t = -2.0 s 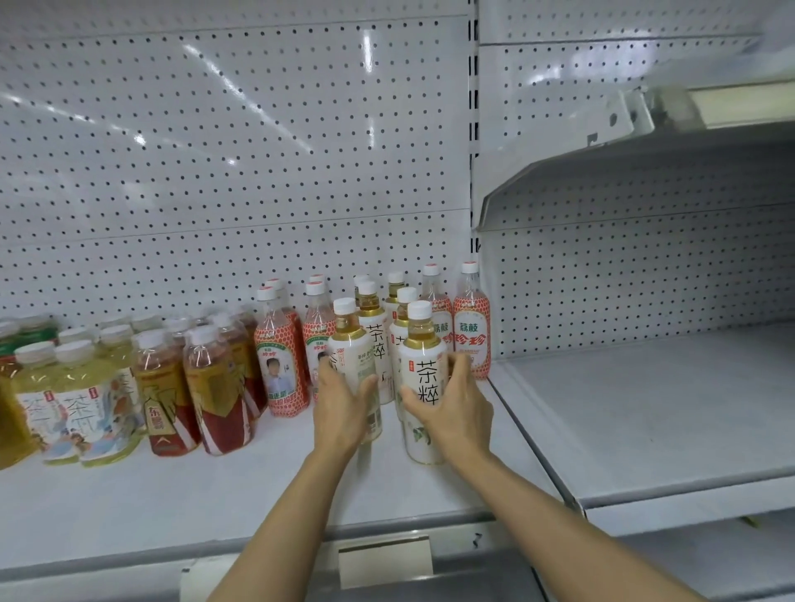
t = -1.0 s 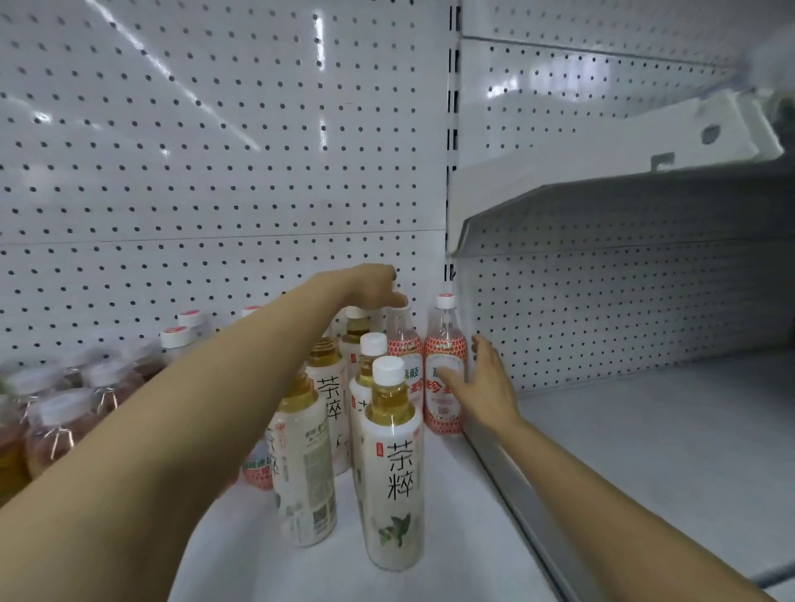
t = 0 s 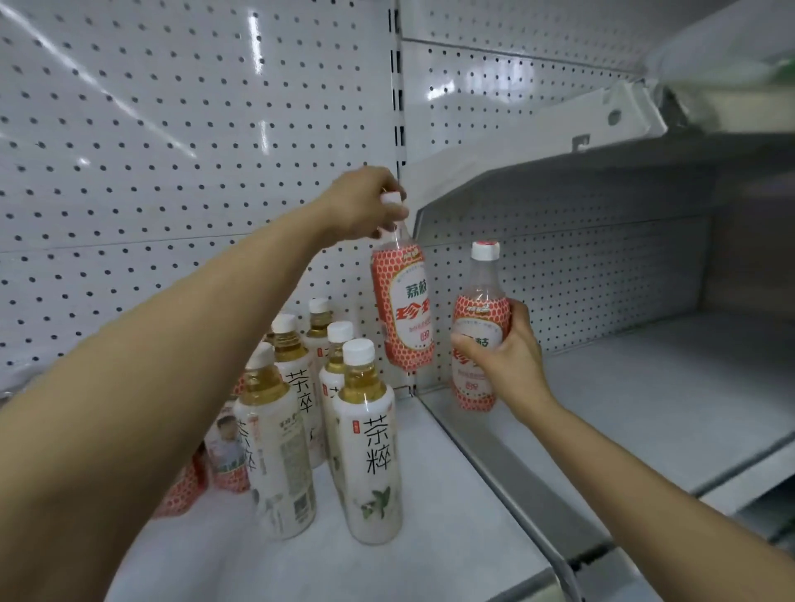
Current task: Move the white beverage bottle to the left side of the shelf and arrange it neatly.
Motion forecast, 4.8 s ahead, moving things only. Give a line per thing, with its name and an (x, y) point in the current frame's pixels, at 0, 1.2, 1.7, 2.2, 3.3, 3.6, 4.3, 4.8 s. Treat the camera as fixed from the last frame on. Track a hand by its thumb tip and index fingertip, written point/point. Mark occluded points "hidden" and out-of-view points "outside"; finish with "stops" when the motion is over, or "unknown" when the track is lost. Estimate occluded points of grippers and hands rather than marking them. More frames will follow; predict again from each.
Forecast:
white-label tea bottle: (368, 447) (368, 447) (368, 447) (368, 447) (368, 447) (368, 447) (367, 441) (540, 385)
white-label tea bottle: (275, 447) (275, 447) (275, 447) (275, 447) (275, 447) (275, 447) (305, 502) (294, 422)
red-patterned lychee drink bottle: (402, 292) (89, 569) (93, 560) (112, 524) (102, 503) (125, 470) (137, 477) (137, 477)
red-patterned lychee drink bottle: (479, 330) (248, 517) (233, 506) (231, 496) (213, 468) (218, 449) (215, 454) (215, 454)
left hand: (404, 207)/(403, 194) (146, 381)/(46, 378) (139, 471)/(75, 414) outside/(95, 582) (204, 527)/(56, 493) (213, 508)/(76, 474) (315, 354)/(247, 306) (286, 360)/(268, 344)
right hand: (451, 338)/(487, 304) (162, 554)/(285, 437) (169, 546)/(268, 441) (180, 588)/(282, 496) (216, 512)/(262, 479) (224, 501)/(265, 465) (335, 459)/(400, 376) (514, 394)/(560, 342)

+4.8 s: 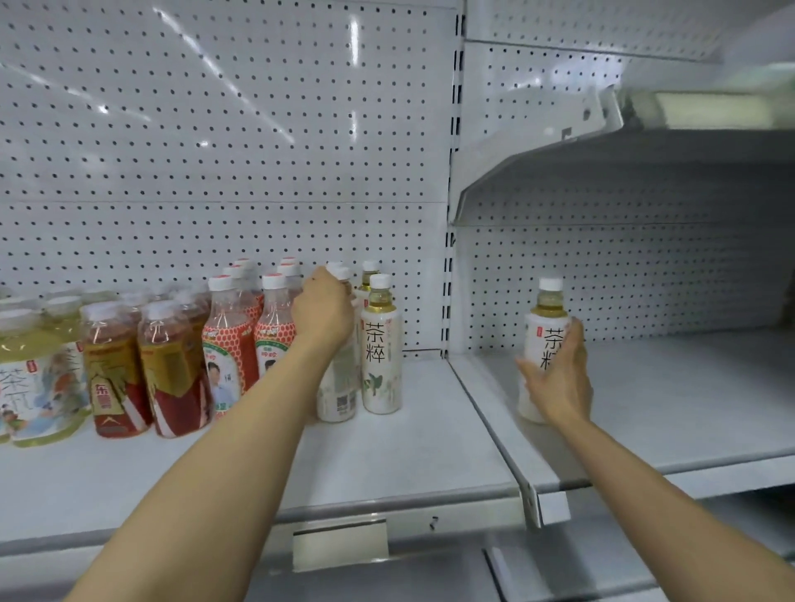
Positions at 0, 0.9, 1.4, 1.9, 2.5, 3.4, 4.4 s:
white-label tea bottle: (337, 348) (487, 363) (484, 360) (484, 359) (484, 359) (484, 359) (400, 357)
white-label tea bottle: (381, 348) (381, 348) (391, 346) (415, 344) (402, 340) (379, 329) (373, 320)
white-label tea bottle: (352, 329) (352, 329) (352, 329) (352, 329) (342, 331) (342, 329) (333, 324)
left hand: (335, 298)/(325, 285) (501, 291)/(489, 280) (412, 343)/(364, 327) (436, 351)/(401, 339) (360, 345)/(320, 330) (371, 341)/(335, 317) (429, 389)/(381, 369)
right hand: (520, 357)/(570, 317) (476, 378)/(516, 329) (468, 381)/(517, 336) (426, 374)/(442, 331) (385, 364)/(413, 341) (377, 354)/(391, 337) (517, 384)/(568, 356)

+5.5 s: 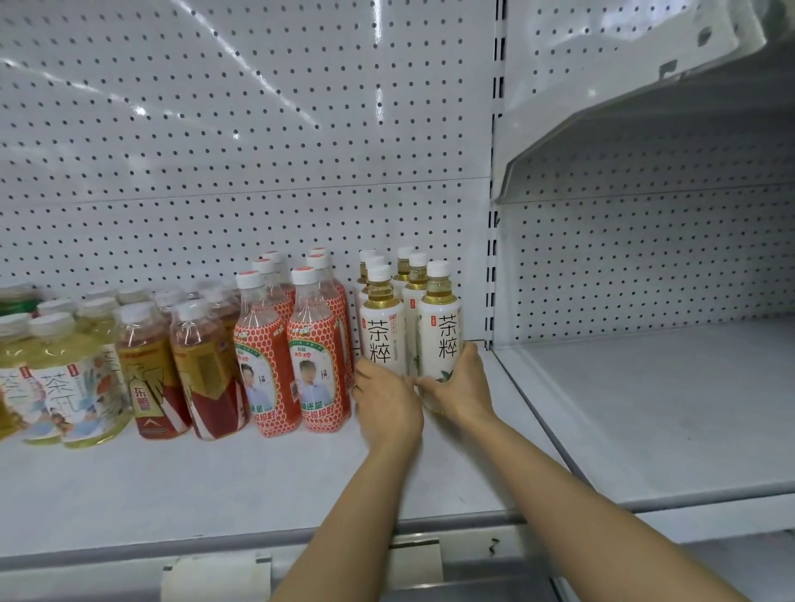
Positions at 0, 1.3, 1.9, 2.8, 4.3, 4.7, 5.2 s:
left hand: (409, 376)/(363, 364) (399, 400)/(396, 346) (230, 405)/(239, 340) (208, 422)/(194, 356) (32, 425)/(16, 358) (74, 413)/(47, 351) outside
right hand: (414, 378)/(451, 351) (441, 406)/(435, 340) (317, 416)/(323, 327) (266, 420)/(253, 357) (91, 439)/(70, 370) (79, 424)/(63, 370) outside

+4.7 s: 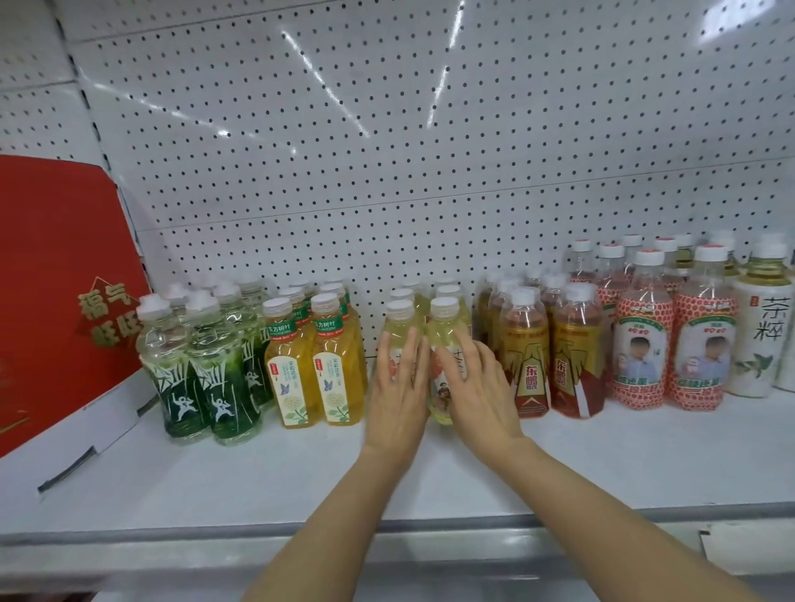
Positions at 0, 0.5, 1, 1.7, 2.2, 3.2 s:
left hand: (427, 394)/(418, 335) (326, 415)/(319, 359) (338, 427)/(320, 362) (502, 368)/(488, 307) (539, 344)/(531, 279) (544, 373)/(513, 292)
right hand: (457, 402)/(444, 352) (358, 420)/(337, 373) (359, 436)/(340, 383) (568, 372)/(608, 330) (552, 369)/(582, 344) (689, 385)/(682, 350)

